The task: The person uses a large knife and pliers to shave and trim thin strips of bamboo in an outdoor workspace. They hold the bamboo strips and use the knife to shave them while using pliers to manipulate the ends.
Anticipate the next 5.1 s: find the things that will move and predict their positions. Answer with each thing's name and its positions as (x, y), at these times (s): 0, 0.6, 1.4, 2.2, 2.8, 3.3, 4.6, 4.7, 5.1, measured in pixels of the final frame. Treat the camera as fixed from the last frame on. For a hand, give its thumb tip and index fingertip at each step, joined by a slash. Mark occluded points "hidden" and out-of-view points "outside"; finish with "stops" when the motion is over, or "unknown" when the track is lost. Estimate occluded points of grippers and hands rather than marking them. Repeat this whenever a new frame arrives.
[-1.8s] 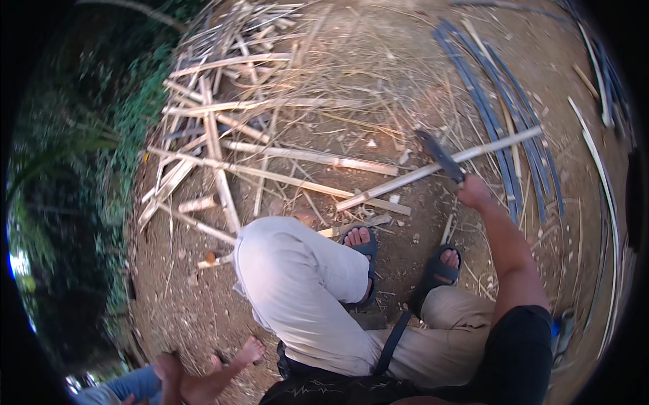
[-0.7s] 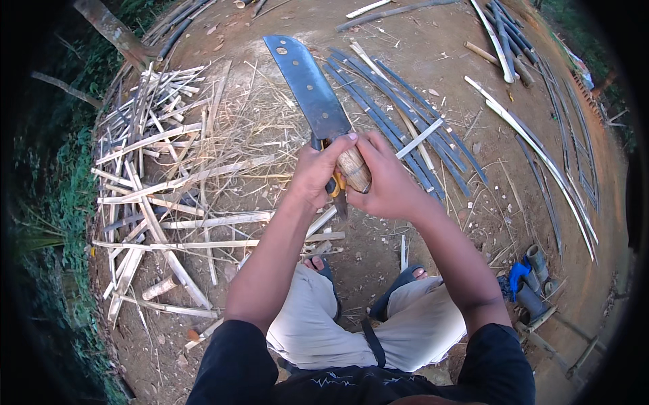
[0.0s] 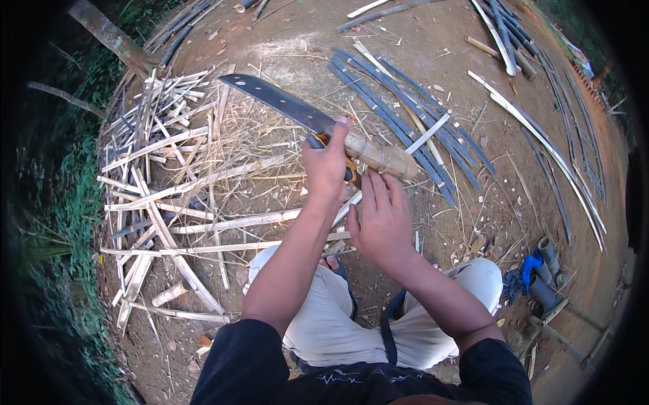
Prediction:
large knife with wooden handle: (319, 124) (321, 121) (235, 131) (236, 133) (239, 128) (263, 116) (323, 138) (336, 139) (350, 150)
yellow and black pliers: (348, 170) (362, 191) (329, 289) (332, 294) (364, 258) (391, 210) (385, 236) (393, 239) (415, 240)
left hand: (342, 121)/(342, 125) (324, 107)/(329, 109) (268, 110)/(278, 116) (268, 112)/(268, 122) (284, 112)/(286, 113) (316, 120)/(315, 124) (345, 130)/(345, 138) (354, 134)/(357, 144) (363, 147)/(360, 154)
right hand: (357, 205)/(366, 175) (362, 205)/(379, 194) (335, 290)/(330, 278) (332, 294)/(335, 289) (359, 288)/(351, 280) (383, 243)/(379, 239) (366, 210)/(395, 221) (371, 207)/(397, 221) (393, 196)/(410, 223)

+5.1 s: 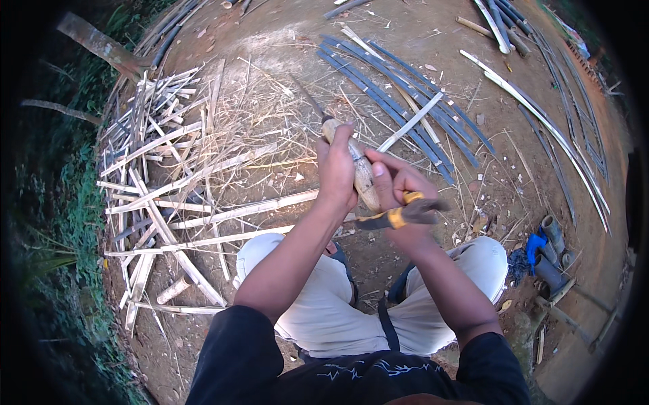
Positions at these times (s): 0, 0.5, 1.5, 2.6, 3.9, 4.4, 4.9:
large knife with wooden handle: (331, 127) (317, 93) (336, 94) (322, 93) (345, 96) (345, 96) (337, 92)
yellow and black pliers: (404, 214) (405, 180) (418, 183) (417, 176) (411, 215) (416, 215) (412, 204)
left hand: (345, 123)/(343, 131) (346, 101)/(327, 108) (367, 114)/(334, 109) (351, 106)/(326, 110) (375, 120)/(342, 112) (373, 118)/(341, 109) (367, 115)/(335, 107)
right hand: (377, 170)/(397, 196) (389, 207)/(425, 184) (434, 208)/(431, 157) (441, 192)/(419, 124) (405, 243)/(426, 239) (408, 232)/(431, 237) (414, 231)/(437, 233)

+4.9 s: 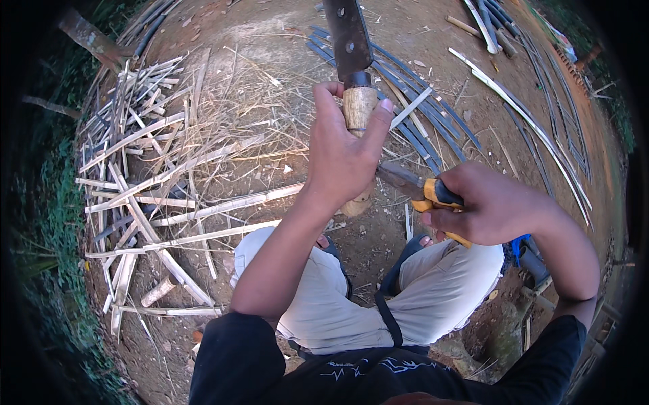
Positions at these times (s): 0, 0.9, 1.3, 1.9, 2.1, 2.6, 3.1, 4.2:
large knife with wooden handle: (357, 79) (343, 77) (333, 75) (329, 73) (325, 71) (320, 70) (257, 67) (310, 70)
yellow and black pliers: (428, 195) (433, 196) (431, 197) (425, 188) (422, 182) (425, 204) (415, 215) (430, 207)
left hand: (388, 104)/(352, 94) (375, 101)/(340, 93) (372, 97)/(338, 91) (365, 94)/(331, 85) (364, 92)/(330, 83) (350, 90)/(309, 76) (296, 76)/(278, 74) (350, 89)/(317, 82)
right hand: (433, 221)/(451, 223) (443, 224)/(444, 211) (446, 234)/(440, 212) (415, 216)/(445, 221) (433, 203)/(448, 200) (421, 235)/(445, 233) (410, 227)/(413, 243) (418, 217)/(433, 233)

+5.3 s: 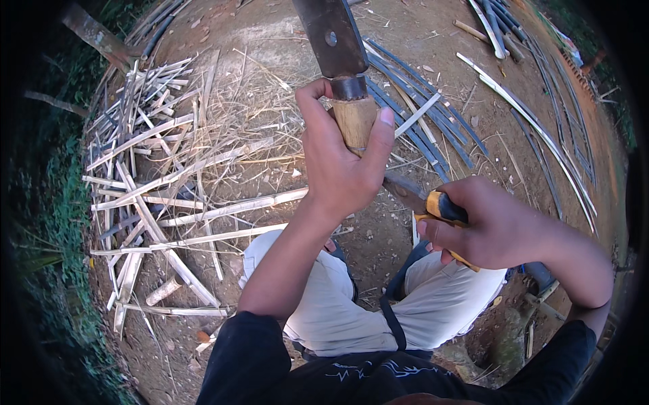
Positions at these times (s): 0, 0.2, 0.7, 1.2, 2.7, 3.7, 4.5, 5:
large knife with wooden handle: (347, 85) (356, 90) (365, 95) (359, 93) (239, 176) (270, 82) (274, 79) (238, 116)
yellow and black pliers: (434, 211) (440, 210) (440, 210) (439, 203) (392, 288) (427, 205) (423, 188) (406, 189)
left hand: (385, 113)/(339, 90) (394, 119)/(345, 92) (402, 129)/(352, 96) (397, 125)/(352, 95) (361, 245)/(332, 137) (332, 110)/(317, 97) (338, 100)/(313, 93) (325, 124)/(292, 113)
right hand: (427, 231)/(451, 236) (439, 228)/(462, 231) (423, 232)/(455, 248) (435, 216)/(455, 213) (401, 265)/(393, 316) (440, 200)/(441, 143) (443, 183)/(434, 111) (423, 209)/(427, 191)

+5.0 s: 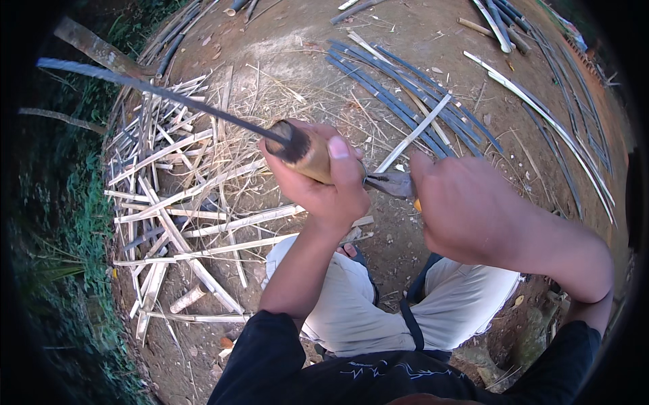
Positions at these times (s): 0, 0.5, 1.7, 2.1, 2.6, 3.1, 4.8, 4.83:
large knife with wooden handle: (259, 132) (238, 200) (224, 154) (219, 173) (196, 206) (203, 158) (292, 73) (296, 74)
yellow and black pliers: (416, 190) (419, 237) (404, 272) (437, 218) (418, 211) (387, 209) (424, 141) (425, 141)
left hand: (335, 135)/(306, 126) (351, 205)/(304, 150) (279, 131)/(292, 127) (292, 139)/(265, 131) (265, 161)/(250, 144) (251, 122)/(263, 123) (380, 116)/(368, 107) (381, 116)/(371, 107)
right hand: (433, 209)/(436, 191) (392, 261)/(401, 265) (391, 285)/(385, 264) (448, 227)/(395, 209) (423, 204)/(370, 222) (392, 210)/(368, 210) (398, 145)/(402, 142) (400, 145)/(403, 142)

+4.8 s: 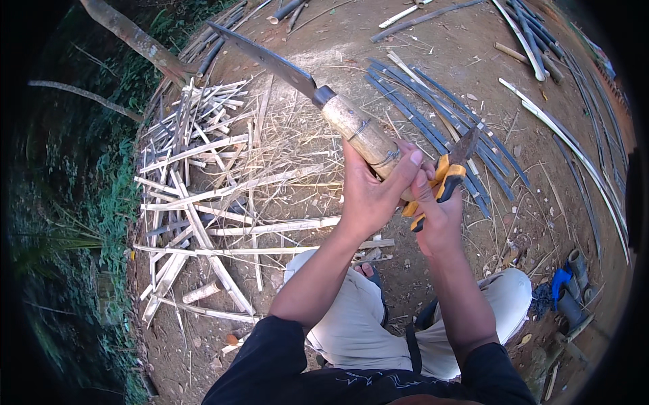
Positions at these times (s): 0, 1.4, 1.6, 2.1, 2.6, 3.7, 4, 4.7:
large knife with wooden handle: (327, 100) (388, 101) (385, 102) (354, 106) (419, 156) (440, 225) (472, 219) (404, 233)
yellow and black pliers: (444, 175) (445, 192) (442, 192) (432, 193) (519, 241) hidden hidden hidden
left hand: (403, 148)/(395, 138) (430, 171)/(419, 141) (428, 174)/(418, 143) (369, 155)/(383, 139) (441, 192)/(429, 193) (451, 258)/(434, 252) (481, 260)/(463, 248) (338, 260)/(332, 257)
right hand: (419, 177)/(424, 173) (441, 186)/(425, 164) (438, 186)/(422, 165) (412, 207)/(437, 180) (512, 250)/(522, 247) (509, 295)/(510, 299) (557, 216)/(543, 227) (394, 235)/(396, 239)

